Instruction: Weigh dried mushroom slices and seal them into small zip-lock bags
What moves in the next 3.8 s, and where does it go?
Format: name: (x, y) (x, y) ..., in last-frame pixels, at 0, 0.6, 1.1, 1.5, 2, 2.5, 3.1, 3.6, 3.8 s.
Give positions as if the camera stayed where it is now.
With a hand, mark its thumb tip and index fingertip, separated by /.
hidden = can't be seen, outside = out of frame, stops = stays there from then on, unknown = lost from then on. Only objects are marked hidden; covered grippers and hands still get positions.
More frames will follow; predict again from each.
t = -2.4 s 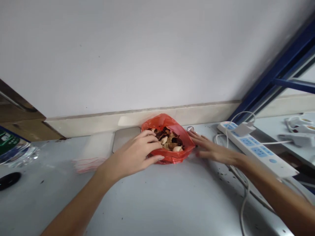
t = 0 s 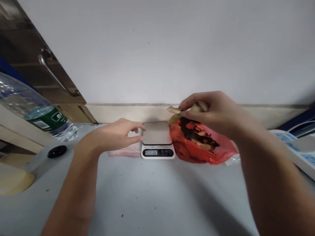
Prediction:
handful of dried mushroom slices: (182, 111) (157, 133) (157, 133) (158, 132) (157, 131) (158, 132) stops
left hand: (143, 137)/(143, 132) (135, 138)/(137, 132) (131, 137)/(131, 133) (133, 138)/(133, 134) (140, 131)/(150, 125) (143, 127)/(148, 129) (155, 125)/(147, 112) (117, 145)/(126, 143) (118, 140)/(125, 139)
right hand: (180, 115)/(179, 115) (158, 126)/(153, 126) (163, 128)/(159, 126) (167, 131)/(161, 130) (165, 135)/(156, 137) (162, 138)/(153, 132) (155, 124)/(152, 124) (187, 123)/(191, 124) (173, 123)/(172, 121)

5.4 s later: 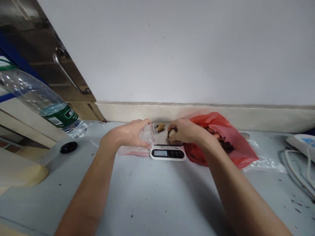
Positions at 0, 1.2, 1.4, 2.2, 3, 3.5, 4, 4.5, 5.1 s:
small clear zip-lock bag: (147, 135) (141, 133) (146, 130) (168, 127) (165, 124) (167, 134) (171, 140) (163, 138) (165, 130)
handful of dried mushroom slices: (170, 132) (152, 124) (142, 139) (166, 138) (157, 136) (168, 143) (168, 148) (160, 146) (156, 138)
left hand: (149, 148)/(151, 127) (154, 141)/(148, 125) (158, 137)/(155, 116) (158, 122)/(154, 107) (157, 120)/(148, 116) (157, 121)/(153, 123) (164, 126)/(161, 131) (154, 122)/(148, 129) (149, 116)/(146, 122)
right hand: (175, 140)/(168, 138) (158, 125)/(152, 121) (165, 123)/(155, 121) (173, 117)/(191, 121) (174, 120)/(195, 123) (176, 124)/(194, 124) (160, 126)/(168, 132) (168, 125)/(171, 130) (190, 122)/(188, 126)

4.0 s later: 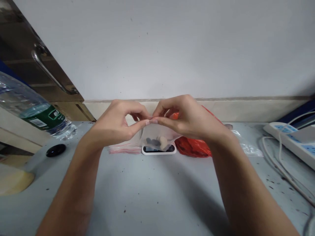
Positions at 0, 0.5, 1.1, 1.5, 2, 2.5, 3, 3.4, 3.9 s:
small clear zip-lock bag: (157, 133) (150, 132) (152, 124) (203, 115) (246, 132) stops
handful of dried mushroom slices: (157, 142) (149, 141) (146, 134) (185, 128) (230, 124) stops
handful of dried mushroom slices: hidden hidden hidden hidden hidden hidden (207, 127) (168, 116) (152, 129)
left hand: (151, 120)/(148, 125) (140, 116)/(135, 124) (135, 111)/(132, 117) (203, 100)/(208, 105) (193, 141)/(193, 142) (178, 137)/(178, 142) (169, 135)/(170, 137) (140, 137)/(143, 129) (138, 138)/(141, 129)
right hand: (146, 120)/(154, 126) (155, 119)/(158, 124) (177, 116)/(174, 119) (208, 112)/(195, 115) (236, 132)/(224, 126) (197, 138)/(187, 129) (201, 123)/(194, 124) (164, 113)/(158, 113) (157, 119)/(152, 120)

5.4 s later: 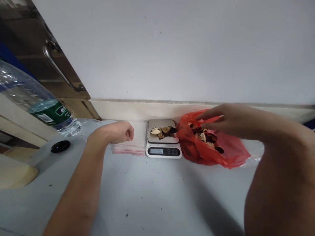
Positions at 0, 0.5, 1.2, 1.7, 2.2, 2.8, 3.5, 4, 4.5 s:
small clear zip-lock bag: hidden (141, 125) (135, 130) (136, 134) (143, 132) (135, 132) (160, 125) (161, 137) (159, 129)
handful of dried mushroom slices: (163, 132) (163, 132) (158, 133) (158, 132) (156, 123) (146, 124) (157, 139) (157, 146) (153, 139)
left hand: (123, 140)/(127, 142) (146, 116)/(143, 111) (138, 139)/(139, 115) (138, 143)/(141, 122) (150, 142)/(149, 126) (139, 139)/(141, 120) (147, 116)/(146, 104) (158, 117)/(155, 124) (148, 113)/(141, 119)
right hand: (203, 123)/(194, 123) (151, 121)/(153, 130) (157, 127)/(160, 121) (162, 135)/(157, 136) (155, 121)/(151, 114) (154, 128)/(144, 120) (163, 119)/(177, 121) (154, 120)/(165, 125) (168, 116)/(175, 122)

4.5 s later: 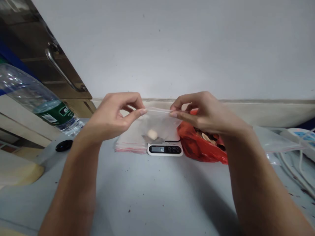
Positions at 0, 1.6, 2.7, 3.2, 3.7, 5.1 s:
small clear zip-lock bag: (158, 126) (277, 87) (265, 135) stops
handful of dried mushroom slices: (153, 136) (227, 96) (245, 123) stops
handful of dried mushroom slices: hidden hidden hidden hidden (205, 133) (164, 129)
left hand: (148, 110)/(141, 117) (196, 106)/(193, 107) (195, 139)/(198, 140) (198, 146)/(196, 152) (196, 145)/(202, 144) (140, 139)/(144, 131)
right hand: (169, 114)/(175, 120) (290, 87)/(272, 86) (201, 136)/(194, 131) unknown

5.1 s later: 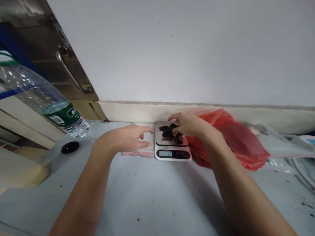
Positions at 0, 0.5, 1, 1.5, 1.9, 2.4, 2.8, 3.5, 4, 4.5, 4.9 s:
small clear zip-lock bag: hidden hidden hidden hidden (140, 136) (151, 125) (153, 128) (146, 136) (147, 138) (151, 140) (153, 138)
left hand: (149, 143)/(151, 135) (139, 149)/(143, 141) (132, 147)/(142, 144) (135, 146)/(142, 143) (137, 129)/(141, 129) (149, 114)/(150, 111) (164, 145)/(160, 111) (156, 148)/(147, 125) (158, 150)/(151, 127) (160, 151)/(154, 131) (164, 150)/(156, 131)
right hand: (177, 130)/(167, 122) (191, 120)/(184, 116) (210, 111)/(205, 110) (185, 124)/(180, 119) (190, 127)/(183, 125) (158, 126)/(166, 136) (158, 126)/(164, 130) (168, 140)/(169, 131) (180, 140)/(170, 133) (181, 129)/(173, 128) (174, 126)/(170, 125)

